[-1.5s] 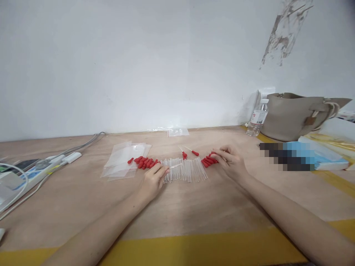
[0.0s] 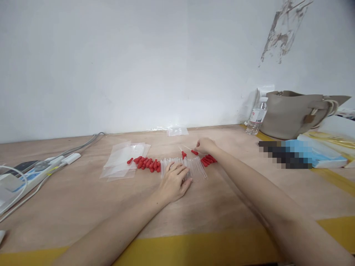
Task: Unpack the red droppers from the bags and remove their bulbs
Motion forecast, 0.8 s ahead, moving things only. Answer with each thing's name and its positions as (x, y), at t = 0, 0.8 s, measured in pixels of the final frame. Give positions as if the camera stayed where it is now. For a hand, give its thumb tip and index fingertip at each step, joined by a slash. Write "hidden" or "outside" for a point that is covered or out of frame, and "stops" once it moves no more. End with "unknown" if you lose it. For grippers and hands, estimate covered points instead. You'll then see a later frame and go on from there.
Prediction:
glass dropper with red bulb: (192, 151) (195, 175)
left hand: (191, 179)/(192, 170) (184, 176)/(190, 174)
right hand: (195, 151)/(198, 151) (200, 177)/(196, 177)

